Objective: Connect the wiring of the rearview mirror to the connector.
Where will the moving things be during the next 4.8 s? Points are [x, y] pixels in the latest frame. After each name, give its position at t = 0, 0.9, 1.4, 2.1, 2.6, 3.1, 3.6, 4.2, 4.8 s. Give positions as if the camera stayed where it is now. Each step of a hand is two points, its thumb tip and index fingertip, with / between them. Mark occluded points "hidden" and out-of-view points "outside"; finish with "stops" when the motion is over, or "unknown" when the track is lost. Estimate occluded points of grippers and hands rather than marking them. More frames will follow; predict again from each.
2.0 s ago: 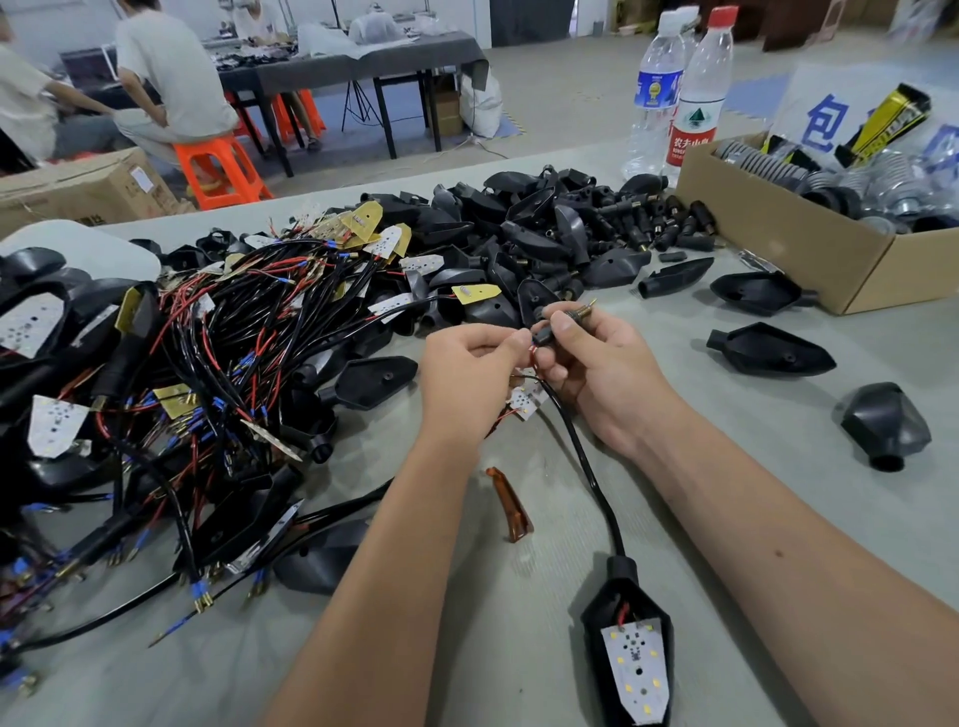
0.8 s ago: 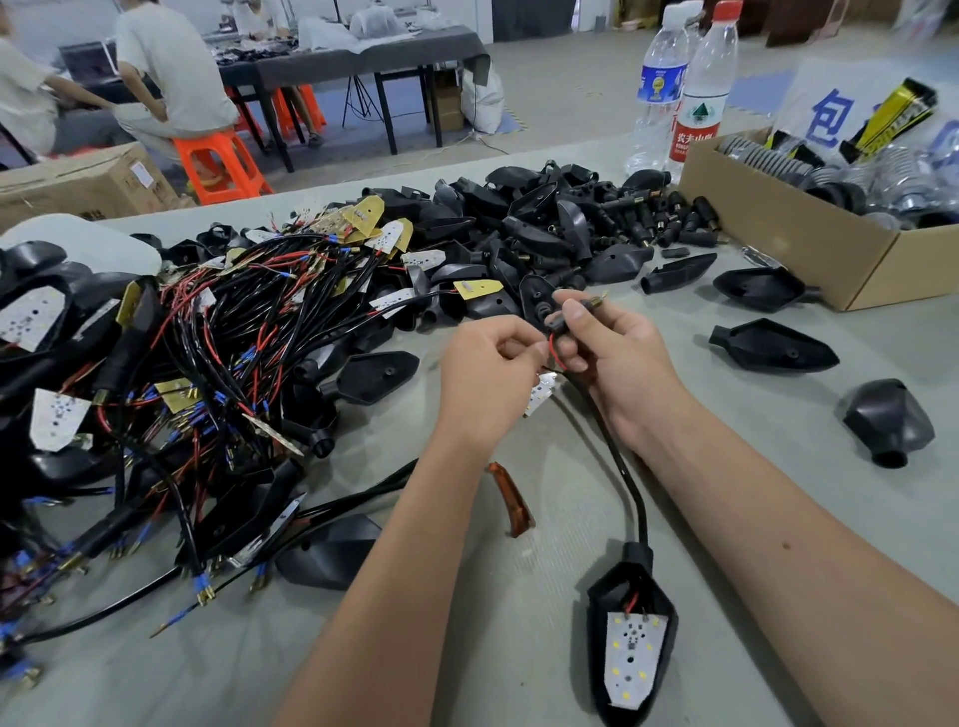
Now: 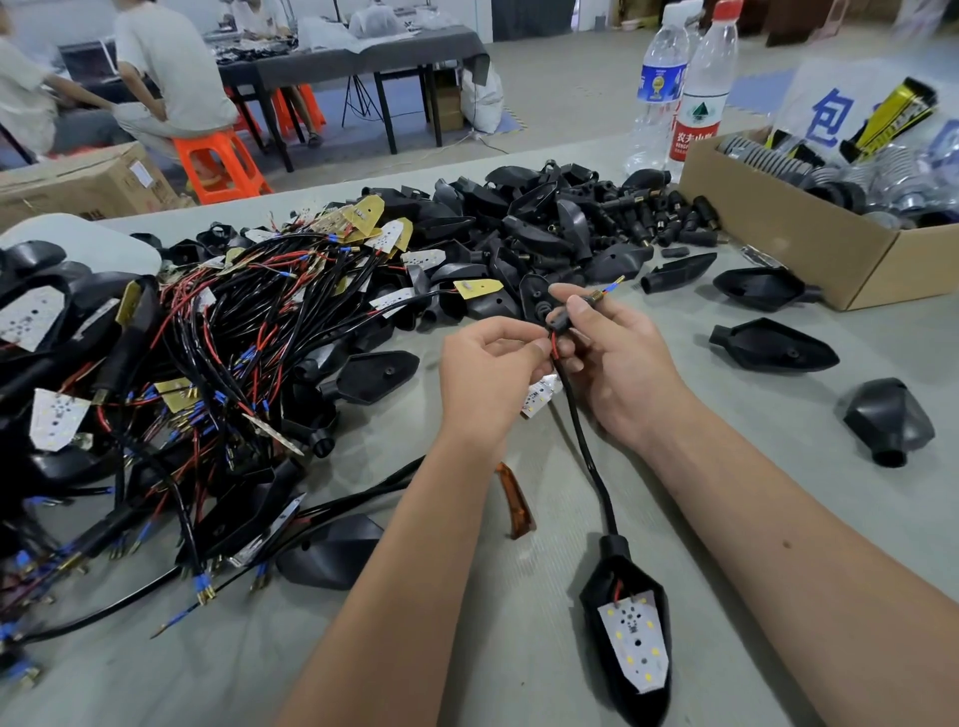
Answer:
black mirror light housing with white LED board and cable: [628, 633] [621, 646] [630, 690] [629, 692] [622, 645] [616, 559] [616, 552] [586, 491] [577, 506]
black connector stem with threaded metal tip: [565, 316] [553, 327] [568, 345] [568, 376] [525, 339] [461, 317] [476, 339] [495, 369] [522, 393]
left hand: [540, 352]/[546, 346] [534, 331]/[536, 337] [573, 359]/[582, 365] [587, 359]/[567, 363] [541, 347]/[527, 335] [477, 312]/[453, 310] [464, 308]/[465, 328] [392, 286]/[410, 296] [487, 315]/[498, 321]
right hand: [567, 306]/[550, 293] [570, 295]/[532, 308] [578, 289]/[551, 297] [568, 298]/[548, 302] [565, 295]/[546, 315] [499, 363]/[496, 369] [499, 351]/[505, 349] [499, 385]/[470, 329] [497, 364]/[508, 374]

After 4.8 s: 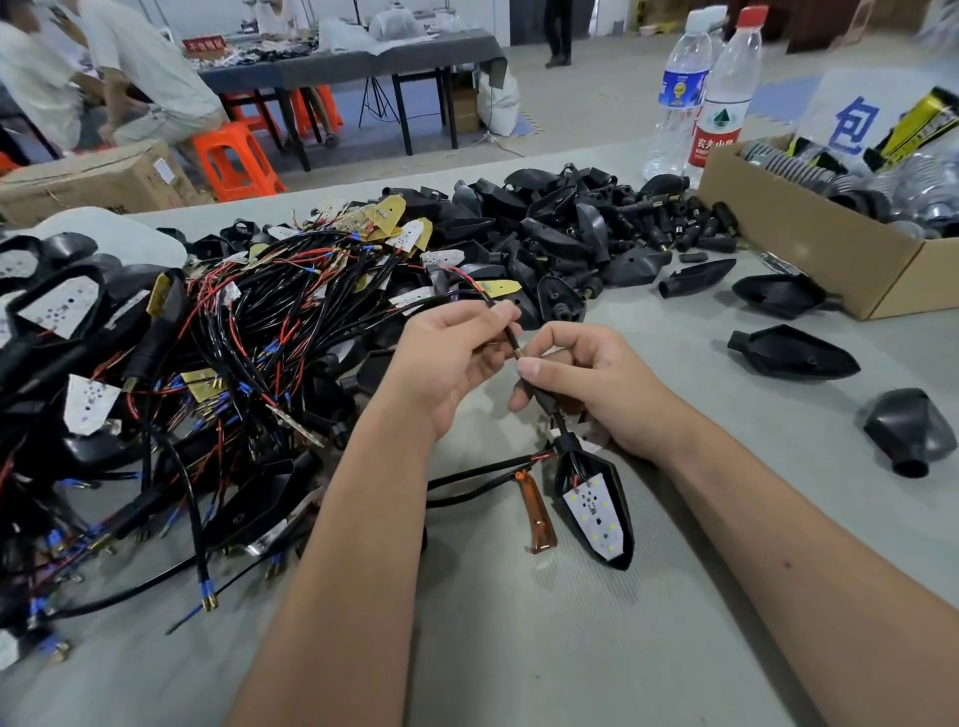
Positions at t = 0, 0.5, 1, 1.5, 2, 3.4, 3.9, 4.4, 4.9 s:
black mirror light housing with white LED board and cable: [593, 507] [606, 457] [549, 401] [518, 378] [513, 374] [512, 391] [507, 344] [474, 344] [392, 403]
black connector stem with threaded metal tip: [541, 393] [540, 383] [575, 310] [584, 318] [573, 327] [567, 352] [574, 327] [540, 334] [436, 391]
left hand: [507, 315]/[518, 322] [454, 264]/[459, 283] [561, 352]/[565, 356] [561, 372]/[554, 342] [558, 361]/[557, 345] [524, 407]/[544, 371] [503, 345]/[515, 331] [462, 349]/[478, 332] [403, 335]/[423, 330]
right hand: [517, 364]/[527, 374] [533, 353]/[514, 364] [596, 300]/[566, 283] [603, 302]/[603, 297] [588, 310]/[597, 302] [625, 284]/[621, 310] [607, 293]/[595, 313] [616, 284]/[573, 310] [633, 292]/[570, 310]

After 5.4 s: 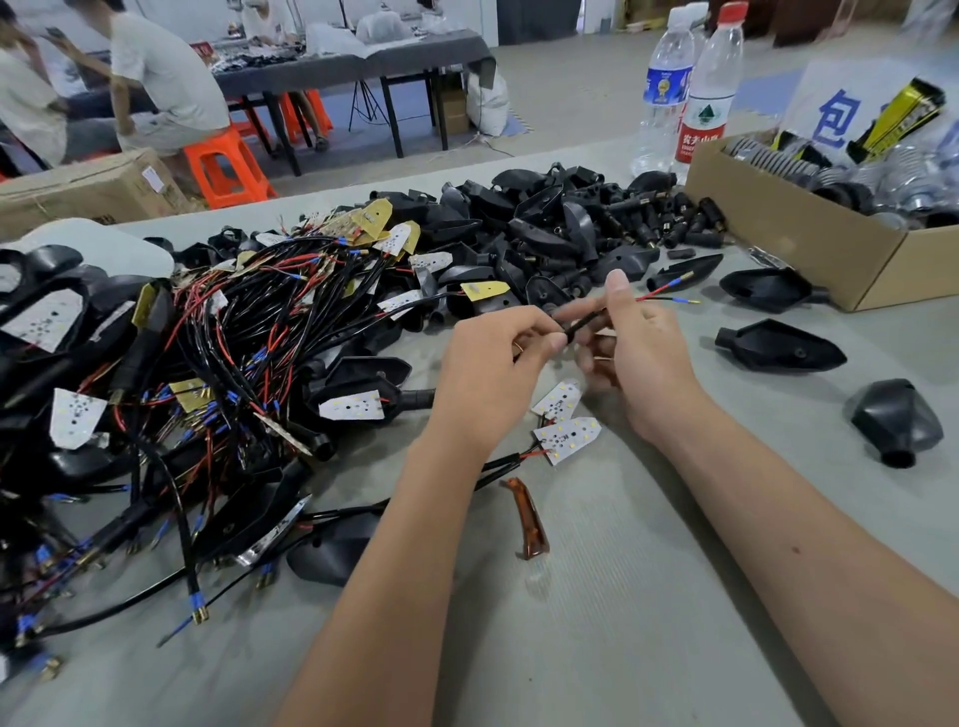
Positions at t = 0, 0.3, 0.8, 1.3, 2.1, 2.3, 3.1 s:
black mirror light housing with white LED board and cable: [354, 400] [371, 402] [383, 409] [363, 419] [433, 380] [445, 362] [396, 300]
black connector stem with threaded metal tip: [417, 399] hidden hidden hidden [493, 367] [508, 364] [458, 329]
left hand: [553, 339]/[559, 349] [542, 345]/[545, 358] [528, 355]/[541, 348] [513, 362]/[527, 350] [454, 366]/[460, 355] [444, 353]/[463, 341] [362, 264]/[388, 289]
right hand: [613, 271]/[563, 322] [639, 263]/[621, 339] [587, 290]/[575, 313] [589, 294]/[573, 322] [527, 327]/[536, 315] [503, 369]/[501, 357] [458, 346]/[482, 348]

